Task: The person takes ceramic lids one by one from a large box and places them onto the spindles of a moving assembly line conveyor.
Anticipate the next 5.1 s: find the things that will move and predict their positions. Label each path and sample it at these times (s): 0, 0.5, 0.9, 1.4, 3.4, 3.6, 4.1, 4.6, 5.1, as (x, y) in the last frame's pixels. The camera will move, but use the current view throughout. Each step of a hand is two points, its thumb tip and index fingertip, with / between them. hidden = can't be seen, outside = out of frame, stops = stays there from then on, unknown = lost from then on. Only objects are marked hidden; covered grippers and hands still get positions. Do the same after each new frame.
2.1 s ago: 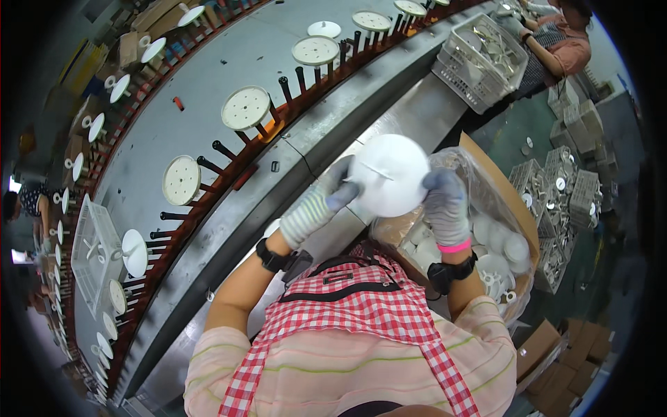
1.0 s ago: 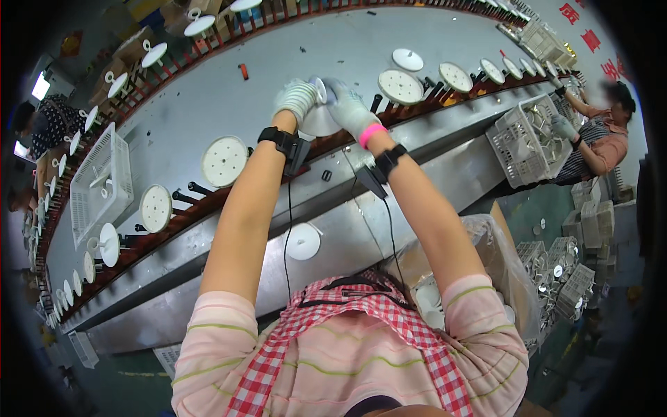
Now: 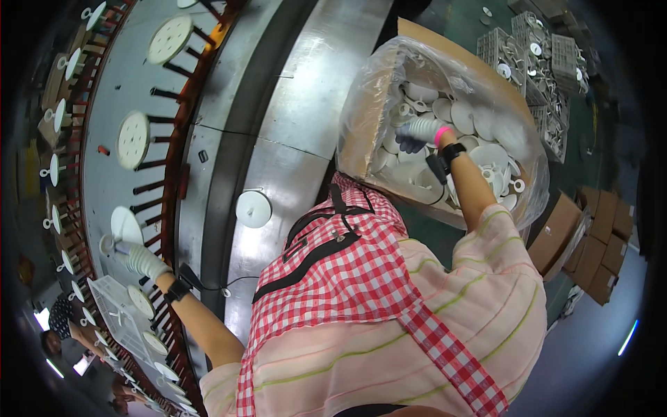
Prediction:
white lid with ring handle: (126, 227) (131, 269) (138, 282) (139, 323) (153, 412) stops
white lid with ring handle: hidden hidden hidden (316, 247) (133, 274) (140, 259) (147, 278) (147, 386) (147, 386)
white lid with ring handle: hidden hidden hidden hidden hidden hidden hidden (242, 184) (137, 160)
left hand: (117, 238)/(115, 239) (146, 267)/(129, 281) (152, 272)/(137, 292) (146, 305)/(133, 311) (145, 290)/(139, 286) (148, 270)/(142, 267) (159, 285)/(150, 287) (227, 196)/(222, 164) (130, 150)/(135, 135)
right hand: (396, 127)/(401, 139) (393, 160)/(389, 152) (389, 149)/(390, 149) (424, 71)/(417, 77) (407, 172)/(403, 157) (415, 175)/(407, 160) (421, 159)/(422, 154) (292, 133)/(274, 112) (152, 119)/(144, 95)

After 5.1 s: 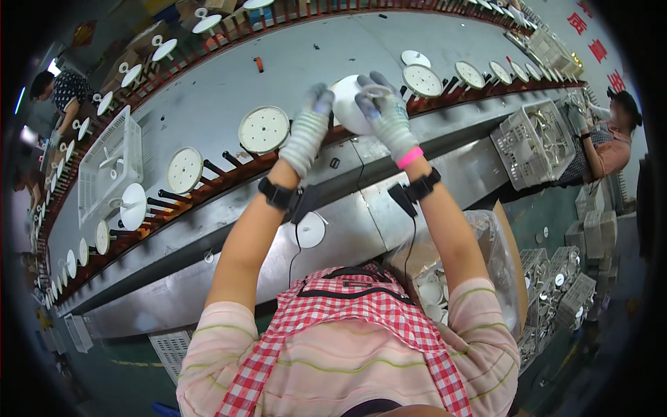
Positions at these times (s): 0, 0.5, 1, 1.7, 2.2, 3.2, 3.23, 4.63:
white lid with ring handle: (354, 104) (316, 115) (261, 137) (120, 222) stops
white lid with ring handle: hidden hidden hidden (465, 311) (467, 328) (334, 94) (326, 97) (184, 140)
left hand: (327, 91)/(323, 88) (326, 99)/(319, 90) (259, 120)/(255, 114) (283, 189)/(282, 171) (310, 211)/(315, 202) (320, 74)/(312, 74) (319, 71)/(314, 77) (161, 146)/(157, 144)
right hand: (358, 97)/(366, 79) (329, 94)/(332, 83) (274, 120)/(277, 114) (454, 315)/(459, 311) (481, 326)/(486, 322) (340, 81)/(352, 67) (337, 84)/(348, 69) (429, 285)/(430, 283)

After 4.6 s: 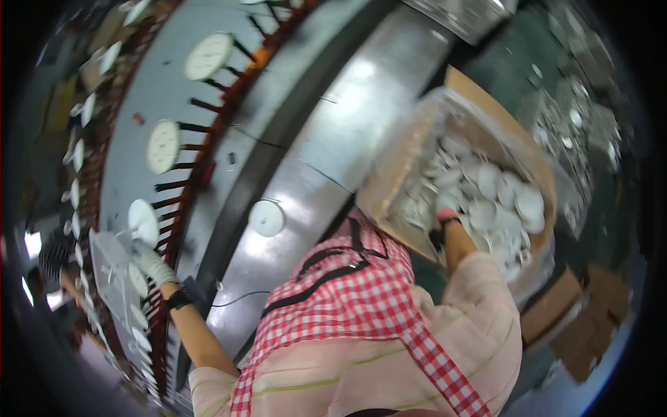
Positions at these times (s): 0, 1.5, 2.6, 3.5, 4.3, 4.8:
white lid with ring handle: (143, 223) (141, 315) (141, 315) (141, 315) (141, 315) hidden
white lid with ring handle: hidden (205, 98) (147, 191) (142, 316) stops
white lid with ring handle: hidden hidden hidden (485, 135) (223, 81) (210, 115)
left hand: (135, 235)/(132, 234) (196, 79)/(199, 75) (132, 195)/(127, 193) (150, 269)/(138, 277) (206, 58)/(203, 52) (206, 80)/(198, 72)
right hand: (446, 195)/(447, 192) (214, 77)/(221, 60) (427, 154)/(425, 154) (515, 126)/(509, 121) (238, 52)/(231, 44) (207, 76)/(214, 69)

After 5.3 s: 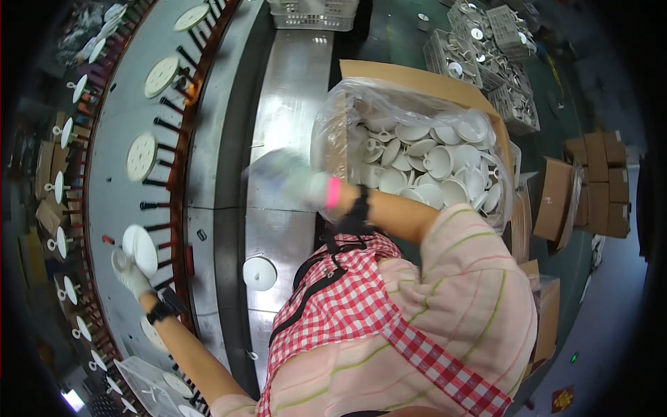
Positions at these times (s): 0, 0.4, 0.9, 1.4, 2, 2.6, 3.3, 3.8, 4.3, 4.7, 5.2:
white lid with ring handle: (140, 250) (141, 274) outside stops
white lid with ring handle: hidden hidden (458, 126) (284, 114) (145, 183) (156, 235) (164, 287) stops
white lid with ring handle: hidden hidden hidden hidden hidden hidden hidden (429, 122) (200, 119) (150, 172) (156, 225)
left hand: (128, 251)/(116, 247) (171, 269)/(154, 269) (190, 284)/(176, 278) (211, 281)/(202, 275) (172, 206)/(160, 197) (156, 195)/(157, 194) (213, 265)/(192, 263) (231, 281)/(217, 272) (240, 273)/(231, 266) (224, 258)/(216, 249) (155, 165)/(158, 171)
right hand: (258, 177)/(251, 171) (459, 123)/(460, 125) (465, 116)/(468, 123) (330, 80)/(322, 65) (155, 131)/(155, 121) (149, 190)/(153, 179) (422, 119)/(425, 113) (424, 110)/(425, 111) (250, 68)/(239, 60) (173, 113)/(167, 110) (161, 165)/(156, 160)

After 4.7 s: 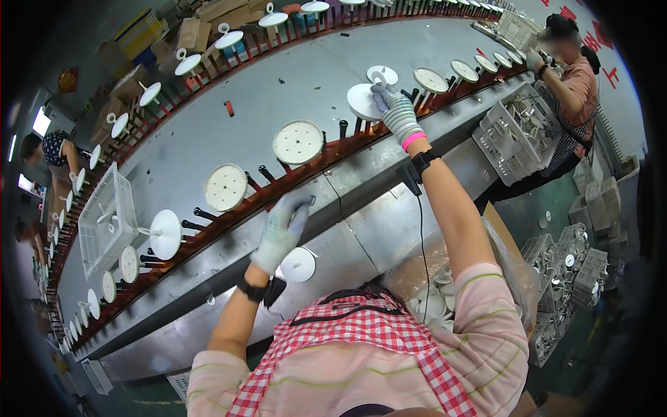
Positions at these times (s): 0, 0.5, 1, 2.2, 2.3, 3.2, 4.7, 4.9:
white lid with ring handle: (367, 101) (328, 126) (291, 142) (101, 273) stops
white lid with ring handle: hidden hidden hidden (483, 323) (483, 332) (429, 250) (251, 160) (220, 176)
left hand: (305, 206)/(309, 194) (327, 103)/(319, 108) (288, 126)/(285, 116) (270, 179)/(269, 162) (287, 185)/(290, 168) (372, 247)/(376, 228) (265, 132)/(259, 132) (226, 158)/(229, 148)
right hand: (377, 94)/(375, 88) (337, 108)/(335, 101) (292, 119)/(301, 113) (471, 313)/(477, 314) (471, 319)/(475, 323) (443, 259)/(453, 246) (270, 130)/(280, 126) (248, 165)/(252, 160)

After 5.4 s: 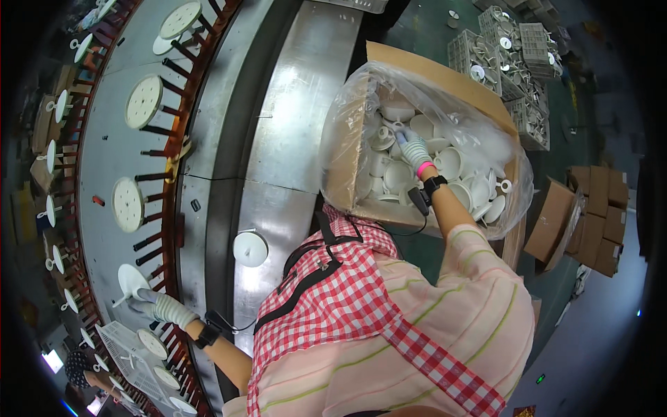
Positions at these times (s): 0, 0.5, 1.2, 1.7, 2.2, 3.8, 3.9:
white lid with ring handle: (133, 285) (148, 325) (159, 353) (163, 403) (163, 403) hidden hidden
white lid with ring handle: hidden hidden (398, 116) (158, 148) (154, 180) (148, 347) (148, 343)
left hand: (138, 288)/(129, 294) (169, 314)/(152, 324) (168, 339)/(162, 348) (134, 280)/(120, 279) (129, 173)/(133, 183) (163, 346)/(157, 355) (166, 344)/(161, 354)
right hand: (395, 133)/(396, 128) (407, 142)/(408, 131) (411, 118)/(410, 111) (177, 114)/(155, 119) (134, 164)/(130, 169) (396, 148)/(396, 144) (402, 146)/(401, 141)

